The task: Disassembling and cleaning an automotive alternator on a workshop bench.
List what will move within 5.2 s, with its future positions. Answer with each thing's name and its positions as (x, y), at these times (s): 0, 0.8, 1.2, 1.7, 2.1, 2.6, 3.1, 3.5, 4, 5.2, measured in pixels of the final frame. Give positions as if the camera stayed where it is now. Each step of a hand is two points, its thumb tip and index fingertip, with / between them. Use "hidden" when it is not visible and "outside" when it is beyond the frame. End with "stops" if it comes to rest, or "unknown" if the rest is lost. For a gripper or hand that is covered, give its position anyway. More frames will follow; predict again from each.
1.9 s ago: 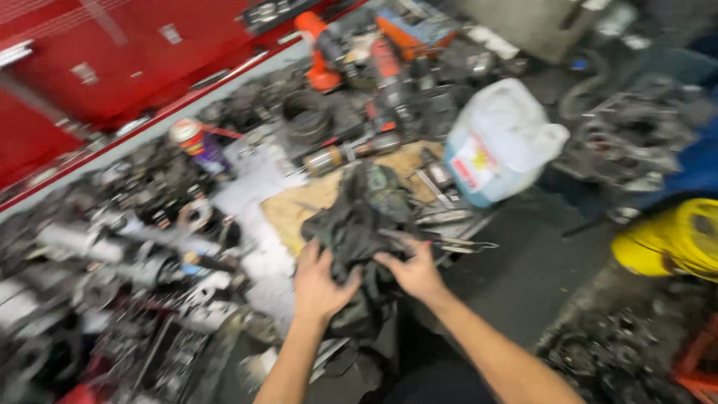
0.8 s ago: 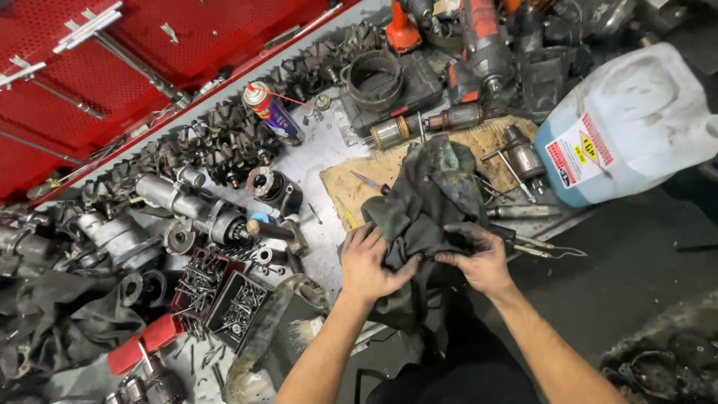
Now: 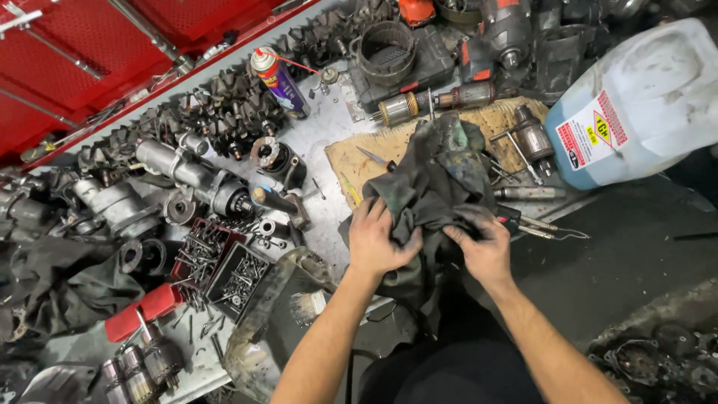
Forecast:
dark greasy rag: (434, 208) (433, 194) (614, 167) (444, 234) (442, 234) (487, 314) (452, 267) (460, 293) (450, 291) (488, 301)
alternator with black rear cover: hidden (447, 235) (397, 234) (406, 236) (409, 243) (414, 236) (428, 229) (430, 233) stops
left hand: (419, 237)/(404, 207) (445, 214)/(439, 188) (385, 216)/(376, 182) (389, 215)/(397, 197) (396, 212)/(401, 197) (401, 207)/(392, 184) (427, 209)/(417, 188) (431, 210)/(419, 190) (431, 211)/(412, 193) (406, 203)/(406, 192)
right hand: (442, 231)/(454, 216) (442, 238)/(449, 209) (445, 266)/(441, 227) (444, 300)/(428, 251) (420, 294)/(415, 247) (515, 310)/(502, 272) (448, 309)/(451, 268) (476, 319)/(477, 275) (461, 312)/(467, 274) (499, 306)/(502, 280)

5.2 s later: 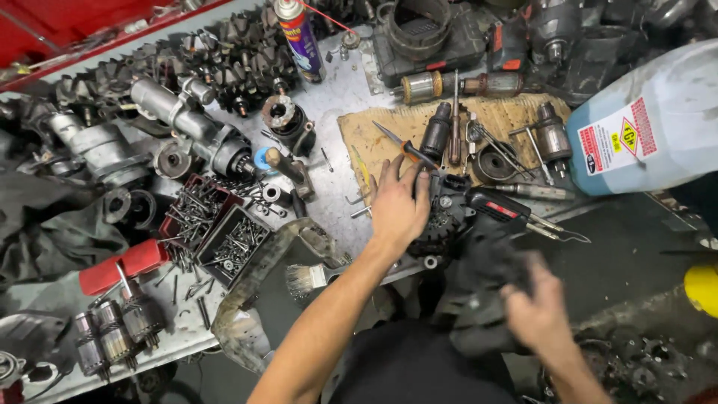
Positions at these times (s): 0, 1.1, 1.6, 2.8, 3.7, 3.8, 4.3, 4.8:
dark greasy rag: (485, 286) (448, 244) (481, 296) (454, 248) (441, 247) (439, 256) (426, 228) (536, 270)
alternator with black rear cover: (440, 217) (440, 203) (437, 215) (434, 203) (426, 201) (427, 205) (428, 199) (432, 212)
left hand: (425, 177)/(422, 166) (419, 178)/(415, 169) (419, 179)/(411, 169) (403, 179)/(413, 172) (399, 180)/(406, 175) (397, 183)/(404, 175) (401, 186)/(404, 177) (405, 210)/(394, 195)
right hand: (496, 292)/(501, 267) (434, 277)/(445, 242) (502, 301)/(512, 277) (433, 287)/(437, 254) (427, 283)/(425, 251) (437, 292)/(434, 250) (416, 259)/(419, 221) (596, 265)/(596, 249)

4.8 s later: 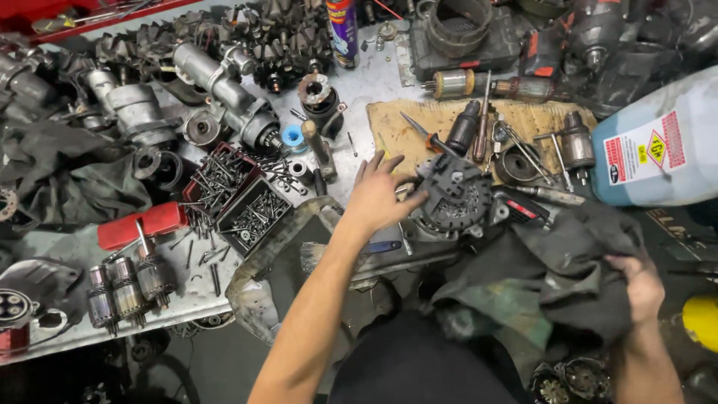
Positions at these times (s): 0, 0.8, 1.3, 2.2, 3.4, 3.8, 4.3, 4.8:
dark greasy rag: (544, 275) (483, 230) (490, 288) (479, 261) (467, 312) (472, 303) (465, 279) (469, 284)
alternator with black rear cover: (452, 196) (451, 202) (443, 208) (461, 198) (452, 184) (452, 183) (450, 189) (448, 196)
left hand: (426, 192)/(415, 178) (458, 184)/(458, 166) (471, 198)/(469, 159) (466, 187)/(466, 161) (406, 173)/(406, 164) (412, 186)/(414, 175) (419, 233)/(421, 194) (433, 242)/(435, 174)
right hand: (606, 274)/(607, 259) (459, 274)/(463, 240) (517, 280)/(523, 265) (496, 239)/(503, 232) (485, 327)/(485, 303) (512, 302)/(511, 284) (480, 271)/(463, 233) (473, 263)/(458, 232)

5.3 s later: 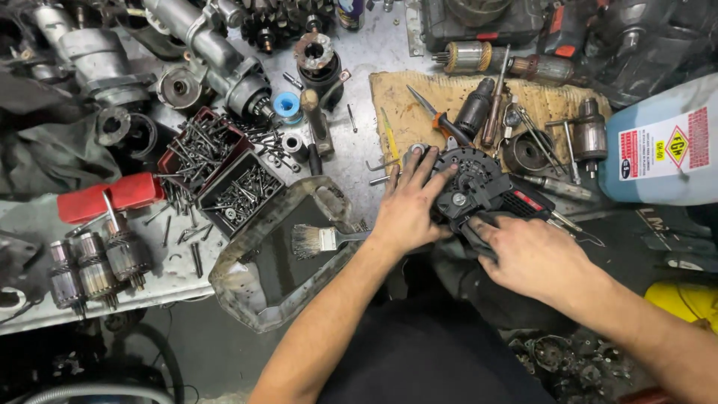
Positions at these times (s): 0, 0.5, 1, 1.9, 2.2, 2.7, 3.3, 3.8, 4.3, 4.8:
dark greasy rag: (477, 252) (466, 224) (480, 244) (487, 237) (492, 242) (475, 290) (522, 310) (582, 259) (598, 26) (475, 36)
alternator with black rear cover: (466, 187) (461, 182) (453, 183) (475, 183) (474, 182) (475, 183) (476, 192) (452, 194) stops
left hand: (443, 234)/(453, 164) (445, 225)/(449, 165) (440, 229)/(447, 167) (483, 175)/(475, 150) (484, 174)/(470, 150) (486, 173)/(473, 151) (480, 176)/(467, 153) (553, 275)/(574, 258) (447, 251)/(449, 245) (274, 245)/(269, 237)
right hand: (487, 254)/(481, 218) (479, 220)/(476, 171) (481, 199)/(484, 189) (472, 249)/(478, 210) (472, 249)/(481, 213) (479, 257)/(480, 230) (507, 263)/(492, 255) (539, 307)/(559, 258) (581, 128)/(598, 76) (541, 174)/(540, 129)

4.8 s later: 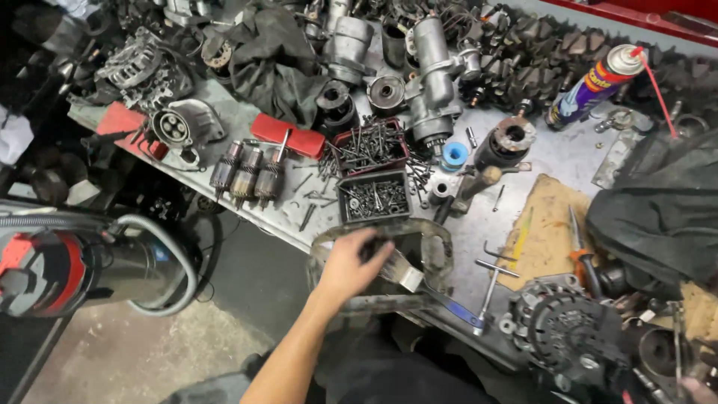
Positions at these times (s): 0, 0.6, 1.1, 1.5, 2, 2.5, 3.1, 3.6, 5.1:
left hand: (392, 249)/(389, 240) (442, 205)/(438, 211) (430, 198)/(423, 199) (440, 228)/(440, 212) (518, 380)/(521, 380) (463, 328)/(467, 328) (460, 310)/(466, 312) (440, 305)/(443, 308) (424, 308)/(426, 312)
right hand: (662, 371)/(694, 328) outside outside outside (524, 403)/(539, 380) (575, 362)/(598, 350) (578, 353)/(602, 349) (579, 347)/(596, 356) (584, 347)/(614, 362)

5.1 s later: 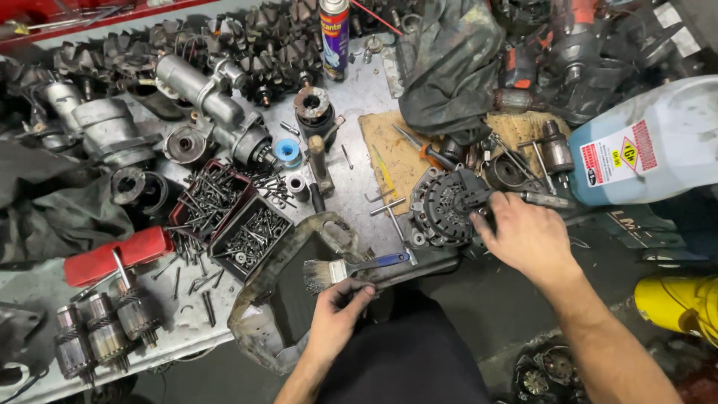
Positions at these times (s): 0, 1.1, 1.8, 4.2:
alternator with black rear cover: (451, 208) (451, 208) (448, 199) (470, 207)
left hand: (369, 293)/(374, 293) (440, 249)/(435, 219) (439, 228)/(435, 205) (463, 256)/(464, 218)

